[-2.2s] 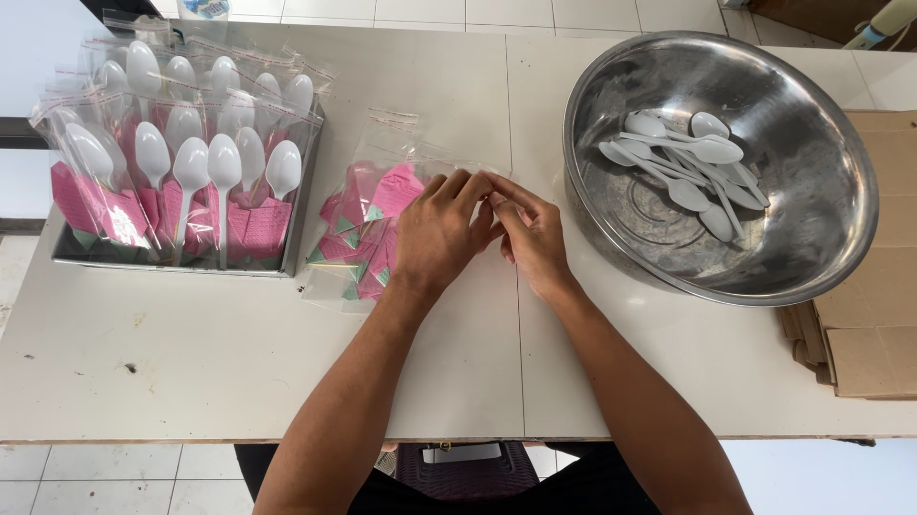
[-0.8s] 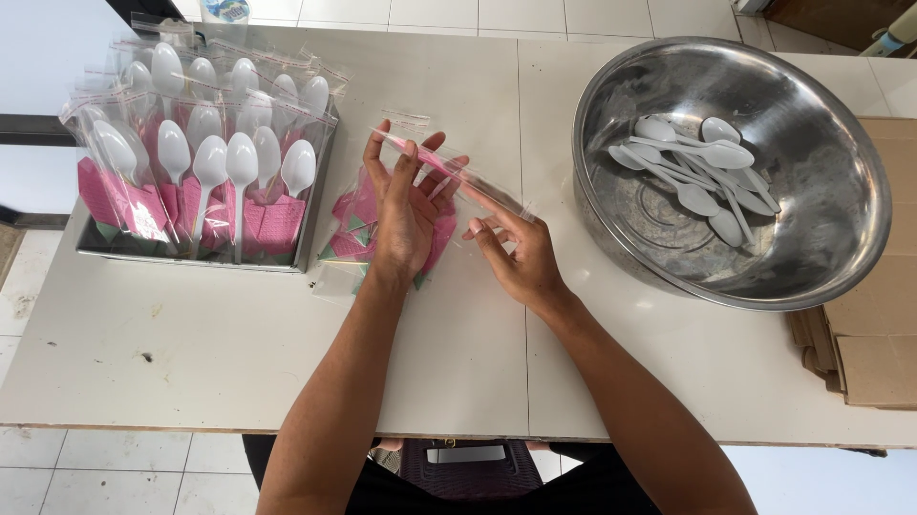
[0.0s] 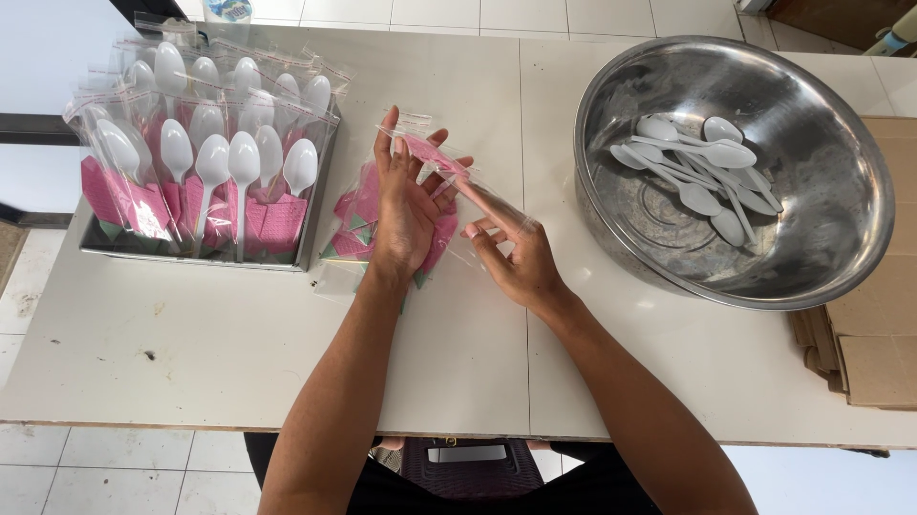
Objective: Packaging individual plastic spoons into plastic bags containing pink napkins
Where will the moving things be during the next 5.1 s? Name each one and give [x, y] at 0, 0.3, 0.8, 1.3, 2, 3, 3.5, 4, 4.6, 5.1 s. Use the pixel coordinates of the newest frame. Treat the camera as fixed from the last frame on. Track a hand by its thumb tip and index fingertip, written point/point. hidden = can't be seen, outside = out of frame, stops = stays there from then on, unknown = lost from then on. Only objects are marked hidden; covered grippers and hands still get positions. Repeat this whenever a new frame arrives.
clear plastic bag with pink napkin: [456, 173] [459, 175] [458, 174] [444, 168] [425, 158] [422, 157] [416, 160] [431, 164] [446, 155] [433, 142]
white plastic spoon: [676, 183] [676, 183] [676, 183] [676, 183] [676, 183] [658, 123] [548, 200] [473, 186] [447, 156] [426, 140]
left hand: [398, 141]/[392, 111] [414, 144]/[396, 111] [418, 146]/[399, 113] [398, 138]/[380, 124] [373, 134]/[365, 129] [359, 135]/[374, 142] [361, 135]/[381, 139] [376, 136]/[392, 149] [385, 140]/[400, 128] [394, 145]/[393, 141]
right hand: [472, 228]/[461, 180] [473, 228]/[453, 190] [475, 229]/[454, 190] [479, 223]/[467, 196] [669, 110]/[664, 114] [716, 168]/[710, 142] [602, 227]/[596, 204] [500, 199]/[517, 197] [491, 158]/[488, 154] [497, 193]/[568, 123]

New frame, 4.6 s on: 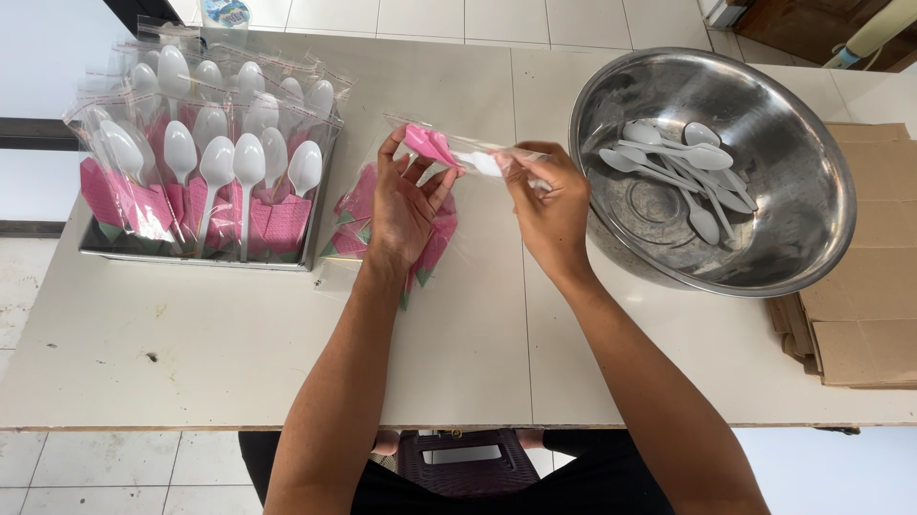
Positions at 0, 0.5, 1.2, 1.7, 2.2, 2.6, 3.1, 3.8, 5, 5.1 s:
clear plastic bag with pink napkin: [461, 154] [444, 143] [539, 186] [499, 132] [204, 124] [192, 170] [201, 165] stops
white plastic spoon: [458, 156] [435, 142] [521, 182] [497, 137] [200, 127] [197, 174] [201, 165] stops
clear plastic bag with pink napkin: hidden hidden hidden hidden [380, 191] [380, 191] [380, 191] [404, 181] [487, 195] [475, 209]
left hand: [396, 142]/[408, 131] [402, 147]/[400, 144] [455, 154]/[468, 146] [470, 181]/[478, 161] [204, 170]/[195, 170] [179, 220]/[153, 184] [193, 177]/[192, 153] [397, 201]/[389, 197] [494, 160]/[496, 155] [491, 169]/[494, 161]
right hand: [501, 158]/[498, 154] [505, 191]/[572, 126] [496, 188]/[500, 180] [522, 176]/[512, 166] [511, 186]/[494, 191] [508, 189]/[489, 195] [508, 193]/[488, 198] [505, 196]/[492, 201] [504, 197]/[498, 185] [492, 207]/[487, 197]

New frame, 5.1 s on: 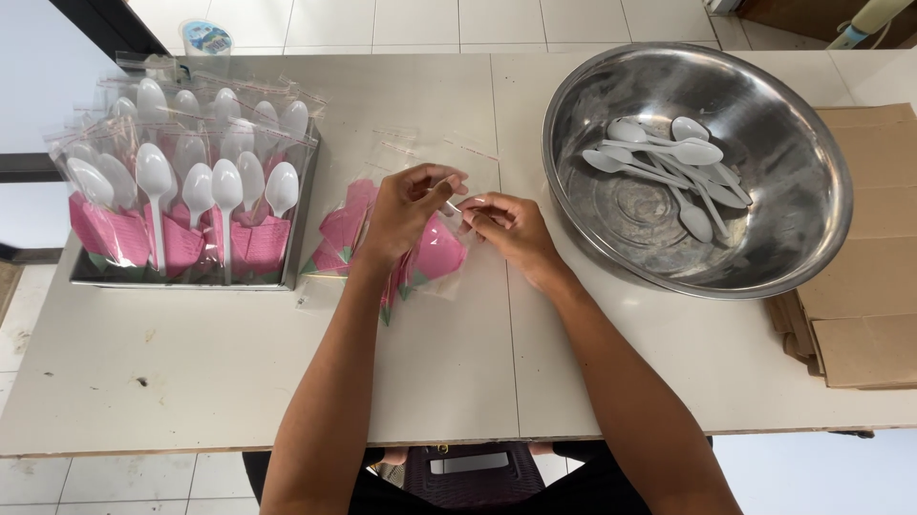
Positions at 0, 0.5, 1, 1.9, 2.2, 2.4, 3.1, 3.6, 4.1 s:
clear plastic bag with pink napkin: [446, 222] [436, 220] [432, 226] [436, 182] [428, 178] [423, 177] [416, 177] [427, 182] [398, 166]
left hand: [459, 180]/[463, 172] [447, 190]/[445, 184] [452, 204]/[457, 197] [405, 168]/[360, 148] [381, 153]/[342, 132] [388, 159]/[344, 126] [380, 161]/[354, 138] [393, 163]/[370, 140] [346, 154]/[329, 150]
right hand: [466, 218]/[461, 208] [464, 212]/[484, 178] [472, 204]/[477, 172] [478, 201]/[471, 193] [457, 214]/[448, 195] [453, 222]/[446, 184] [457, 224]/[443, 189] [456, 228]/[435, 207] [487, 219]/[469, 207]

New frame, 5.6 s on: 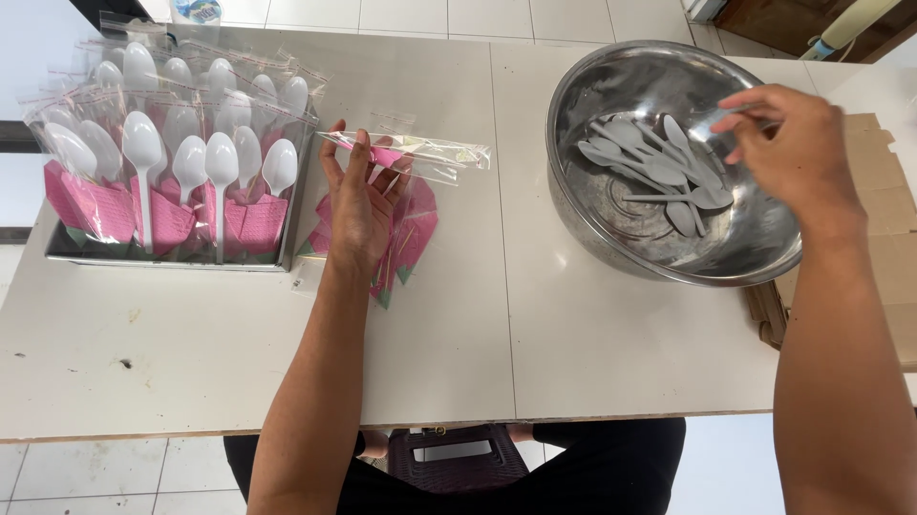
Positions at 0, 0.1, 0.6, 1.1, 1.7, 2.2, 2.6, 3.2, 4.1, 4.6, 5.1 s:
clear plastic bag with pink napkin: [408, 153] [406, 153] [408, 153] [404, 150] [416, 157] [436, 167] [457, 174] [434, 151] [443, 140] [453, 129] [457, 103]
white plastic spoon: [639, 164] [639, 164] [646, 173] [672, 125] [474, 160] [449, 176] [474, 182] [439, 157] [453, 138] [463, 124] [462, 104]
left hand: [359, 136]/[346, 127] [358, 137]/[345, 126] [358, 136]/[344, 126] [351, 136]/[347, 128] [364, 136]/[359, 134] [387, 149]/[387, 140] [410, 151]/[405, 150] [386, 147]/[403, 163] [388, 138]/[395, 148] [377, 140]/[394, 148] [407, 151]/[408, 153]
right hand: [725, 129]/[716, 120] [703, 150]/[698, 133] [681, 184]/[690, 182] [748, 122]/[741, 113] [530, 155]/[519, 155] [296, 389]/[307, 367] [297, 343]/[346, 324] [436, 211]/[471, 178] [503, 138]/[510, 129] [506, 112]/[527, 115] [518, 102]/[566, 29]

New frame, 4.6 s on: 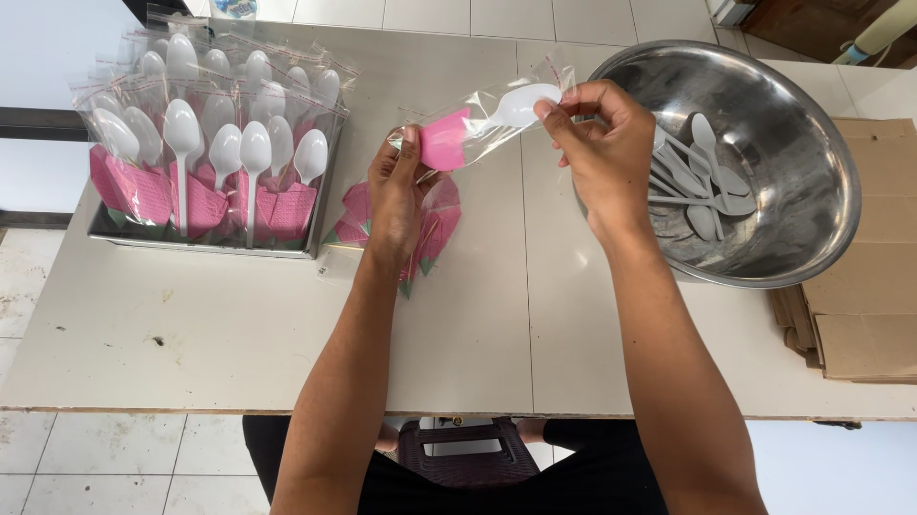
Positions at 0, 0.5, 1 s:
clear plastic bag with pink napkin: [484, 123] [488, 98] [489, 103]
white plastic spoon: [494, 119] [493, 99] [494, 110]
left hand: [410, 133]/[425, 141] [437, 144]/[438, 147] [442, 147]/[440, 148]
right hand: [539, 106]/[559, 110] [553, 96]/[605, 24] [539, 114]/[563, 43]

